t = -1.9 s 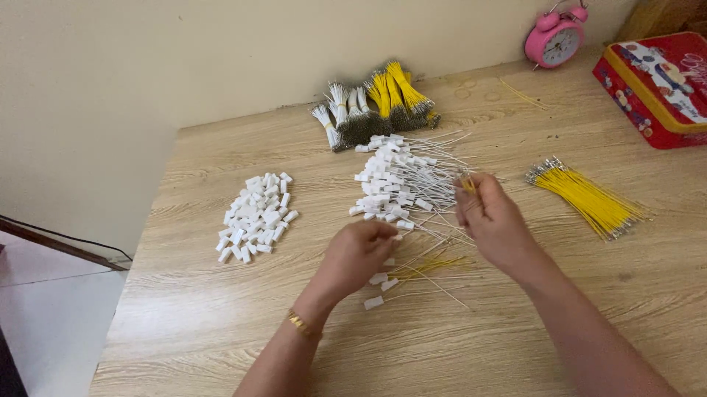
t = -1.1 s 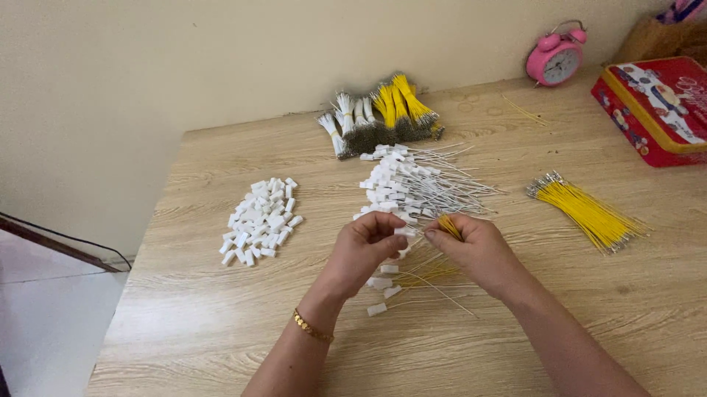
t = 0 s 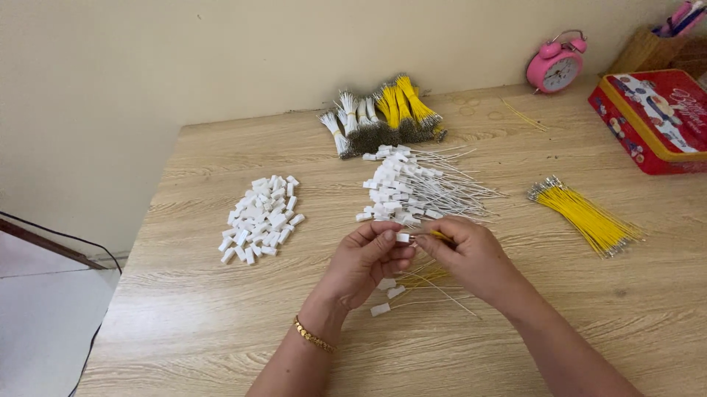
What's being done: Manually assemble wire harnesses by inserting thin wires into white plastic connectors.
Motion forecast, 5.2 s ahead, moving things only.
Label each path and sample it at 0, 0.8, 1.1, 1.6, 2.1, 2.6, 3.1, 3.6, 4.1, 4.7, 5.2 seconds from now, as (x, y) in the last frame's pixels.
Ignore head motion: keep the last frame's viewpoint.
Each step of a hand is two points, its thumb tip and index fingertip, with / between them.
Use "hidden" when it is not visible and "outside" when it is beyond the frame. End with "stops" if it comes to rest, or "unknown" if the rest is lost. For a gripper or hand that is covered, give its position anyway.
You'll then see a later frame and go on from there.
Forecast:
small bunch of yellow wires: (437, 235) (431, 226) (482, 190) (450, 230) (441, 234) (438, 235) (442, 232) (441, 232) (436, 232) (428, 234) (421, 236)
white connector with wire: hidden hidden hidden (395, 226) (408, 235) (408, 237) (409, 236) (407, 236) (407, 238) (401, 234) (398, 236)
left hand: (389, 232)/(396, 225) (400, 244)/(399, 238) (399, 264)/(396, 257) (396, 232)/(399, 224) (403, 235)/(407, 235) (403, 233)/(407, 232) (400, 231)/(406, 228) (397, 229)/(403, 228) (398, 231)/(403, 231) (391, 225)/(396, 229) (388, 225)/(392, 232)
right hand: (421, 245)/(416, 236) (433, 236)/(424, 244) (477, 194)/(466, 196) (433, 238)/(434, 234) (422, 242)/(422, 239) (420, 245)/(418, 241) (425, 245)/(423, 240) (423, 245)/(425, 247) (427, 242)/(426, 242) (419, 242)/(420, 239) (416, 245)/(411, 242)

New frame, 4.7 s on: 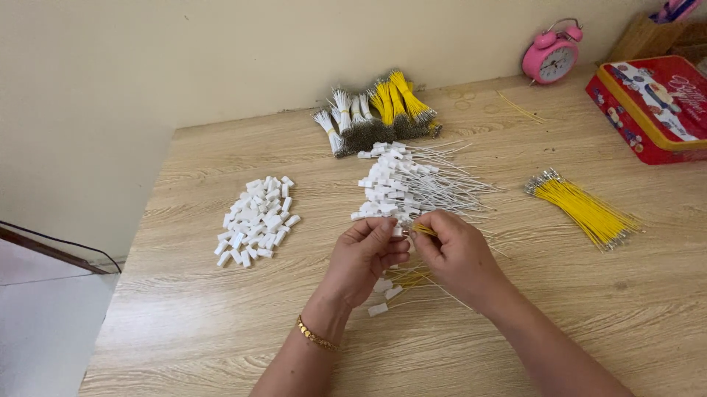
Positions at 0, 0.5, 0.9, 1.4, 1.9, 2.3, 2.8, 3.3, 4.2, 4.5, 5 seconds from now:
small bunch of yellow wires: (424, 229) (417, 232) (492, 182) (466, 210) (423, 235) (436, 229) (439, 231) (436, 226) (423, 234) (416, 237) (471, 199)
white connector with wire: (398, 230) (394, 232) (386, 262) hidden hidden hidden hidden hidden hidden hidden hidden
white connector with wire: hidden hidden hidden (404, 215) (402, 237) (400, 234) (394, 233) (396, 235) (399, 235) (398, 236) (388, 259)
left hand: (387, 222)/(392, 225) (384, 222)/(388, 228) (394, 248)/(392, 243) (404, 223)/(405, 214) (403, 239)/(404, 229) (397, 236)/(401, 229) (392, 235)/(390, 221) (392, 235)/(389, 224) (393, 234)/(390, 228) (394, 234)/(391, 231) (389, 261)/(393, 249)
right hand: (414, 239)/(416, 235) (412, 242)/(407, 238) (489, 179)/(478, 189) (457, 215)/(450, 222) (421, 247)/(414, 244) (419, 242)/(417, 241) (421, 243)/(423, 240) (425, 240)/(419, 237) (422, 244)/(417, 240) (419, 243)/(413, 241) (466, 205)/(450, 206)

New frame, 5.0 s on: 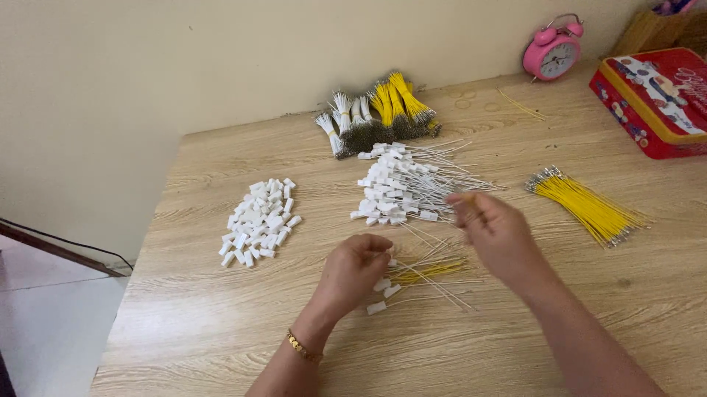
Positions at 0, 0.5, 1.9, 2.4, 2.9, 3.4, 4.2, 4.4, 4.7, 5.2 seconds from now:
small bunch of yellow wires: (468, 200) (467, 205) (424, 236) (422, 230) (416, 232) (411, 238) (467, 216) (483, 220) (477, 225) (421, 245)
white connector with wire: hidden (364, 199) (391, 239) (396, 239) (399, 242) (398, 246) hidden hidden hidden hidden
white connector with wire: hidden hidden hidden hidden hidden hidden (423, 226) (425, 228) (429, 231) (377, 249)
left hand: (390, 263)/(394, 251) (368, 204)/(363, 193) (381, 234)/(388, 228) (383, 234)/(391, 230) (388, 239)/(394, 233) (389, 243)/(392, 238) (400, 238)/(402, 233) (419, 231)/(417, 224) (424, 239)/(425, 231) (378, 261)/(379, 244)
right hand: (464, 206)/(448, 207) (456, 214)/(452, 207) (419, 248)/(412, 245) (420, 242)/(416, 243) (416, 241)/(413, 245) (409, 249)/(410, 250) (462, 226)/(464, 214) (461, 223)/(460, 222) (455, 228)/(453, 226) (410, 255)/(407, 249)

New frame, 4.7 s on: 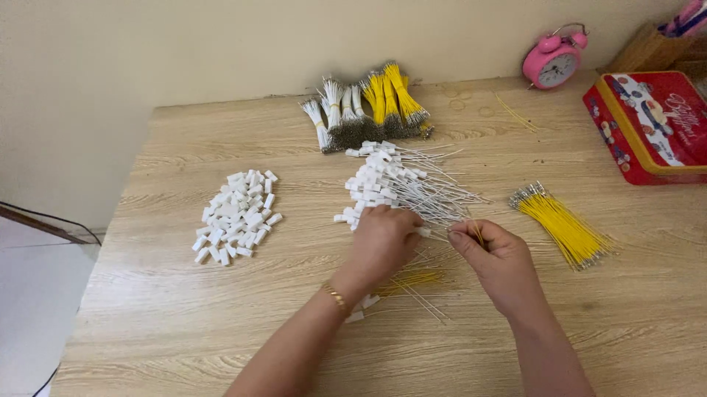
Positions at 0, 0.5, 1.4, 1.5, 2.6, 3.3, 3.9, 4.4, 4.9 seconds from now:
small bunch of yellow wires: (476, 234) (417, 252) (407, 252) (401, 256) (407, 250) (398, 257) (401, 253) (412, 254) (405, 253)
white connector with wire: (422, 232) (370, 252) (368, 256) (369, 259) (365, 274) hidden hidden hidden hidden
white connector with wire: hidden hidden hidden hidden (357, 231) (370, 259) stops
left hand: (416, 239)/(418, 231) (370, 264)/(371, 246) (368, 265)/(371, 249) (371, 268)/(373, 250) (353, 234)/(352, 227) (371, 255)/(373, 250) (368, 253)/(372, 252) (362, 253)/(368, 244) (363, 254)/(368, 246)
right hand: (453, 235)/(451, 232) (404, 262)/(401, 255) (398, 263)/(398, 261) (396, 266)/(393, 263) (402, 262)/(399, 265) (390, 265)/(388, 256) (386, 263)/(385, 258) (398, 262)/(395, 261) (396, 265)/(393, 264)

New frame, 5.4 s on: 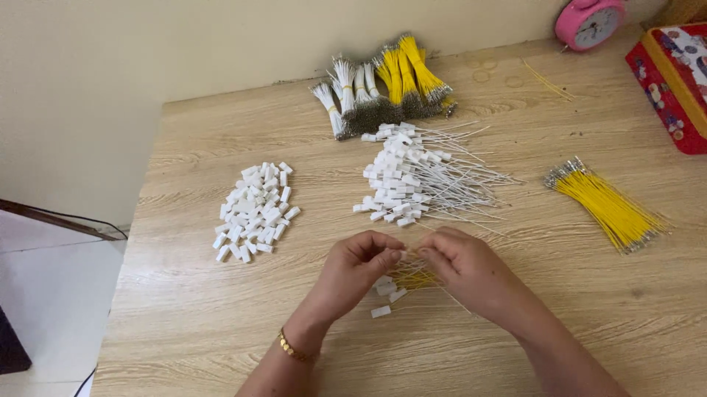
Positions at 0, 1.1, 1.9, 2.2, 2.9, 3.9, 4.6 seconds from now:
small bunch of yellow wires: (425, 249) (442, 230) (436, 236) (430, 240) hidden hidden hidden
small bunch of yellow wires: hidden hidden hidden hidden hidden (654, 143) (462, 223)
white connector with wire: hidden (405, 226) (404, 237) (408, 241) (401, 244) (401, 244) hidden
white connector with wire: hidden hidden hidden hidden (371, 175) (388, 202) (424, 228)
left hand: (397, 256)/(398, 247) (395, 228)/(400, 217) (393, 230)/(403, 226) (399, 236)/(407, 232) (367, 180)/(371, 165) (392, 215)/(397, 191) (417, 231)/(425, 227)
right hand: (429, 255)/(417, 254) (429, 239)/(426, 234) (429, 240)/(422, 239) (423, 245)/(419, 243) (518, 188)/(513, 174) (650, 154)/(655, 154) (446, 233)/(444, 237)

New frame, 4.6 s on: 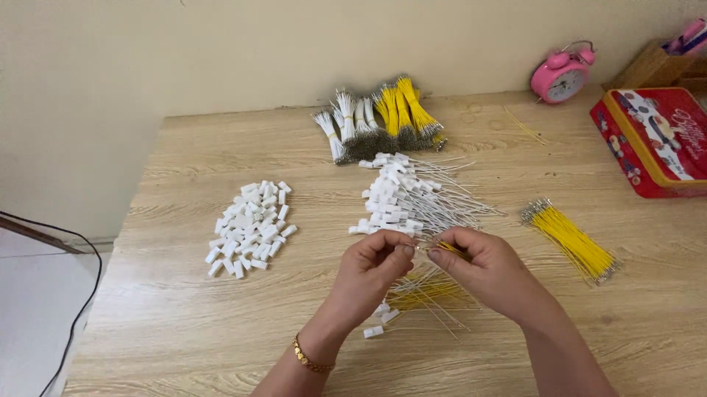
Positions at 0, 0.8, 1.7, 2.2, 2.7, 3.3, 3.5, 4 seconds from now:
small bunch of yellow wires: (449, 247) (445, 253) (435, 258) (424, 270) (415, 276) (488, 226) (469, 226) (456, 232)
white connector with wire: (414, 250) (399, 253) (401, 259) (397, 274) (384, 277) (381, 277) hidden hidden
left hand: (409, 253)/(416, 250) (398, 252)/(399, 239) (396, 257)/(398, 248) (395, 275)/(397, 266) (381, 280)/(383, 268) (392, 284)/(387, 269) (403, 242)/(402, 222) (406, 229)/(411, 218)
right hand: (434, 256)/(432, 260) (428, 265)/(424, 259) (425, 266)/(420, 268) (415, 279)/(424, 287) (406, 287)/(402, 280) (474, 233)/(461, 232) (466, 228)/(460, 238) (449, 237)/(444, 250)

